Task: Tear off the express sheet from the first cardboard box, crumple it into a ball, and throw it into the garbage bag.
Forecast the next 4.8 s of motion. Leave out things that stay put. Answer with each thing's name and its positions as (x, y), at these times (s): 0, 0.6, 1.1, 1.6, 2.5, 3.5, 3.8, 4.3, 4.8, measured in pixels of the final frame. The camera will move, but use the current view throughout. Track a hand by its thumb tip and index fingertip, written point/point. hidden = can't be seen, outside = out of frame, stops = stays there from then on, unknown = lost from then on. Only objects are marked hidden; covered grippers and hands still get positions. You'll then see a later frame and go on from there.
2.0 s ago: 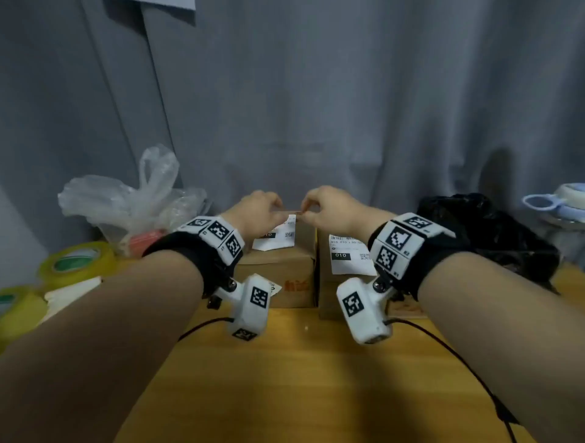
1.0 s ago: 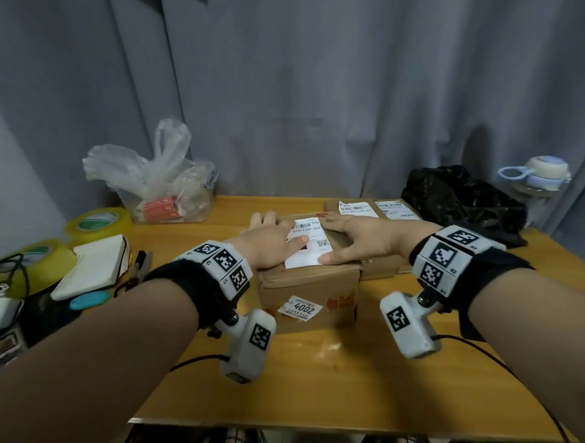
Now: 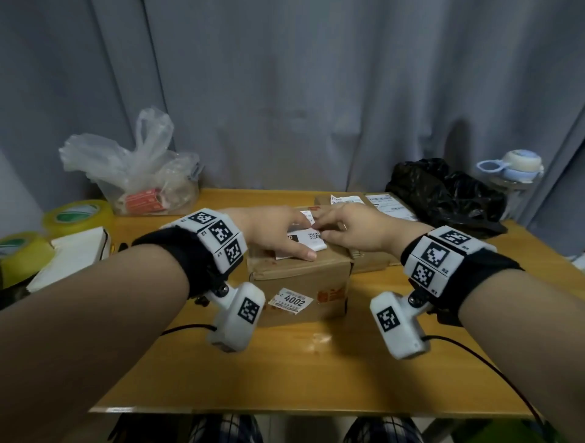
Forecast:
cardboard box with red print: (300, 271) (300, 271) (300, 271) (300, 271) (291, 266) (294, 263) (293, 262) (293, 263) (292, 257)
white express sheet: (303, 238) (314, 233) (296, 230) (289, 233) (286, 228) (280, 223) (280, 216) (279, 216) (289, 203)
left hand: (316, 256)/(312, 225) (322, 239)/(308, 237) (306, 232)/(296, 231) (316, 223)/(299, 225) (281, 254)/(280, 221) (278, 249)/(271, 218) (277, 250)/(266, 218) (277, 240)/(267, 216) (282, 222)/(272, 212)
right hand: (321, 235)/(309, 229) (317, 233)/(305, 221) (312, 232)/(307, 219) (303, 233)/(299, 219) (303, 239)/(307, 238) (279, 229)/(292, 224) (292, 225)/(297, 220) (290, 221)/(293, 219) (291, 190)/(294, 180)

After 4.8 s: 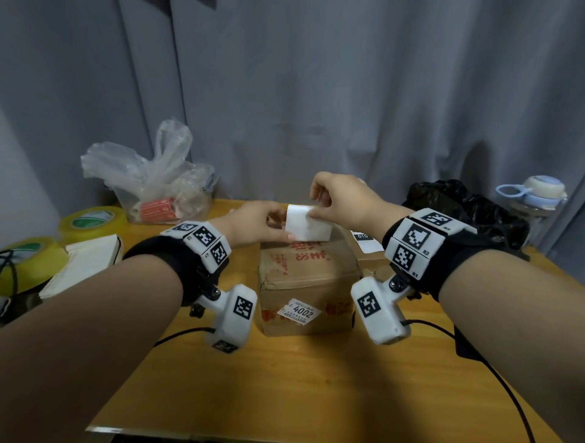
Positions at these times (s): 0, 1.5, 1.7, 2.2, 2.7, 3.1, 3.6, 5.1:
cardboard box with red print: (308, 279) (307, 278) (307, 279) (307, 276) (308, 274) (294, 248) (296, 249) (291, 248)
white express sheet: (307, 224) (302, 224) (303, 223) (313, 194) (329, 187) (343, 194) (329, 208) (327, 331)
left hand: (298, 241)/(287, 230) (288, 248)/(281, 231) (289, 247)/(281, 232) (289, 249)/(280, 230) (318, 276)/(304, 236) (320, 218)/(307, 191) (328, 203)/(320, 199) (301, 227)/(278, 209)
right hand: (309, 210)/(312, 199) (302, 221)/(313, 218) (301, 221)/(315, 218) (318, 188)/(329, 186) (332, 182)/(343, 184) (347, 183)/(356, 186) (340, 198)/(353, 181) (305, 227)/(323, 205)

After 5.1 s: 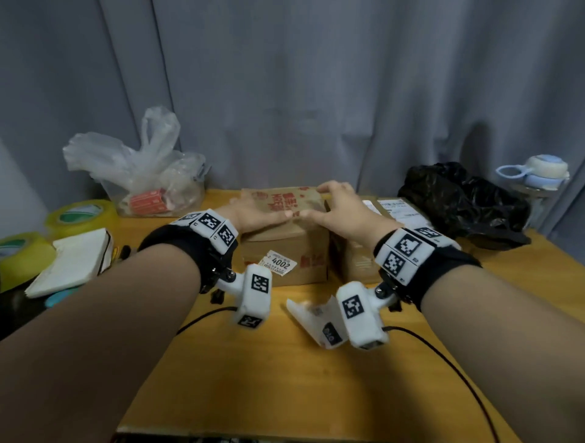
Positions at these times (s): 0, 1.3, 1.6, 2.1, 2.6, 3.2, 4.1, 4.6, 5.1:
cardboard box with red print: (285, 236) (282, 233) (282, 235) (282, 236) (278, 237) (283, 234) (277, 228) (268, 209) (268, 209)
white express sheet: (318, 322) (318, 322) (318, 322) (318, 322) (318, 322) (318, 322) (318, 322) (318, 322) (323, 281)
left hand: (295, 214)/(271, 197) (263, 193)/(249, 192) (252, 195)/(239, 186) (258, 200)/(251, 190) (260, 201)/(258, 193) (272, 211)/(258, 192) (273, 188)/(260, 180) (320, 248)/(322, 239) (343, 259)/(329, 259)
right hand: (299, 213)/(317, 190) (283, 194)/(300, 186) (267, 212)/(263, 216) (273, 205)/(272, 197) (267, 202)/(270, 192) (273, 213)/(273, 196) (318, 196)/(316, 183) (319, 283)/(335, 279) (329, 282)/(327, 279)

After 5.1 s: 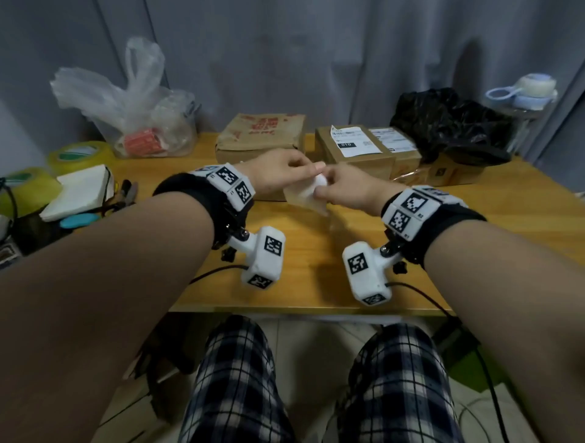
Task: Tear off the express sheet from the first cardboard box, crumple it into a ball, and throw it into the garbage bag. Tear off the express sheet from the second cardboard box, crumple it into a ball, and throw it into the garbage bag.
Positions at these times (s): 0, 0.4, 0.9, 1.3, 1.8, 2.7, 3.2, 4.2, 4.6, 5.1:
white express sheet: (308, 193) (340, 135) (385, 74) (447, 75) (469, 99) (459, 84) (454, 82) hidden hidden hidden
small plain cardboard box: (353, 155) (353, 155) (353, 155) (353, 155) (353, 155) hidden hidden (342, 168) (343, 174) (345, 177)
left hand: (324, 166)/(313, 173) (336, 135)/(332, 130) (377, 63)/(376, 65) (423, 100)/(424, 88) (439, 129)/(434, 130) (458, 87)/(456, 76) (451, 71)/(450, 71) (347, 151)/(337, 146) (340, 153)/(333, 144) (333, 136)/(321, 135)
right hand: (312, 192)/(312, 191) (363, 126)/(353, 117) (389, 82)/(404, 51) (459, 72)/(446, 55) (485, 86)/(478, 100) (467, 77)/(475, 68) (462, 65)/(459, 61) (349, 131)/(349, 130) (349, 158)/(349, 145) (349, 146)/(347, 143)

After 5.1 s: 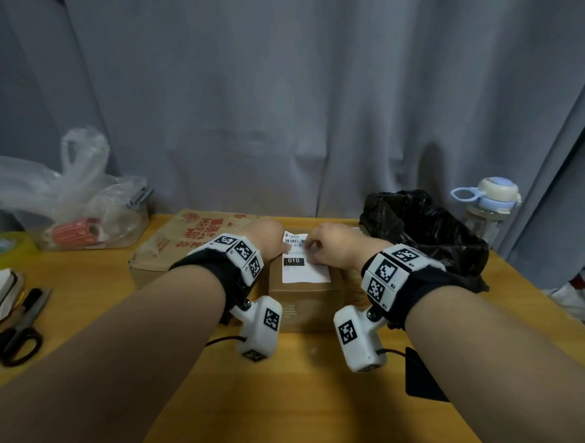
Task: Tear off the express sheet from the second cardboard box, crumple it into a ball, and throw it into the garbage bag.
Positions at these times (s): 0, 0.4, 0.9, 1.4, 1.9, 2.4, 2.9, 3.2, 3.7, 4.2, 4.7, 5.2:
left hand: (290, 243)/(278, 238) (289, 230)/(286, 233) (290, 226)/(287, 228) (295, 222)/(292, 219) (290, 248)/(280, 242) (290, 257)/(284, 249) (291, 257)/(281, 247) (301, 251)/(279, 249) (293, 262)/(278, 251) (296, 266)/(282, 255) (293, 270)/(274, 264) (289, 280)/(280, 259)
right hand: (307, 257)/(306, 249) (311, 255)/(306, 242) (309, 256)/(305, 243) (308, 253)/(312, 227) (300, 240)/(301, 231) (305, 226)/(308, 228) (309, 242)/(314, 237) (302, 250)/(314, 235) (304, 238)/(314, 238) (307, 220)/(308, 221) (306, 241)/(299, 235) (310, 233)/(312, 235)

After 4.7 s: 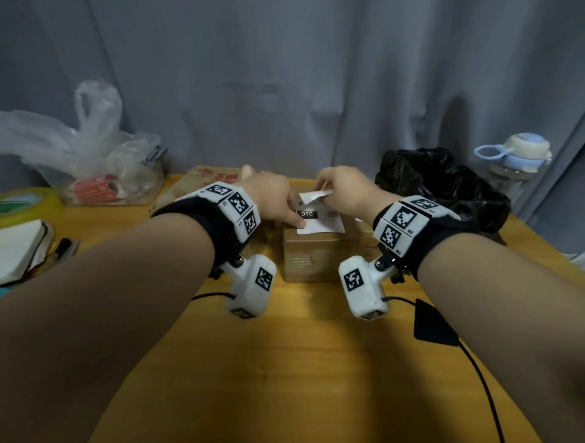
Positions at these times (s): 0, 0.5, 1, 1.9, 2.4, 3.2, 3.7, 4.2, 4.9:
left hand: (309, 223)/(289, 219) (304, 232)/(295, 214) (303, 231)/(295, 216) (314, 234)/(296, 217) (308, 234)/(289, 214) (308, 234)/(293, 210) (311, 233)/(294, 215) (308, 233)/(292, 209) (311, 219)/(294, 216)
right hand: (321, 196)/(315, 190) (326, 187)/(328, 189) (321, 178)/(321, 176) (313, 198)/(315, 203) (317, 208)/(323, 207) (326, 196)/(329, 195) (325, 229)/(320, 215) (329, 218)/(333, 217) (321, 215)/(312, 185)

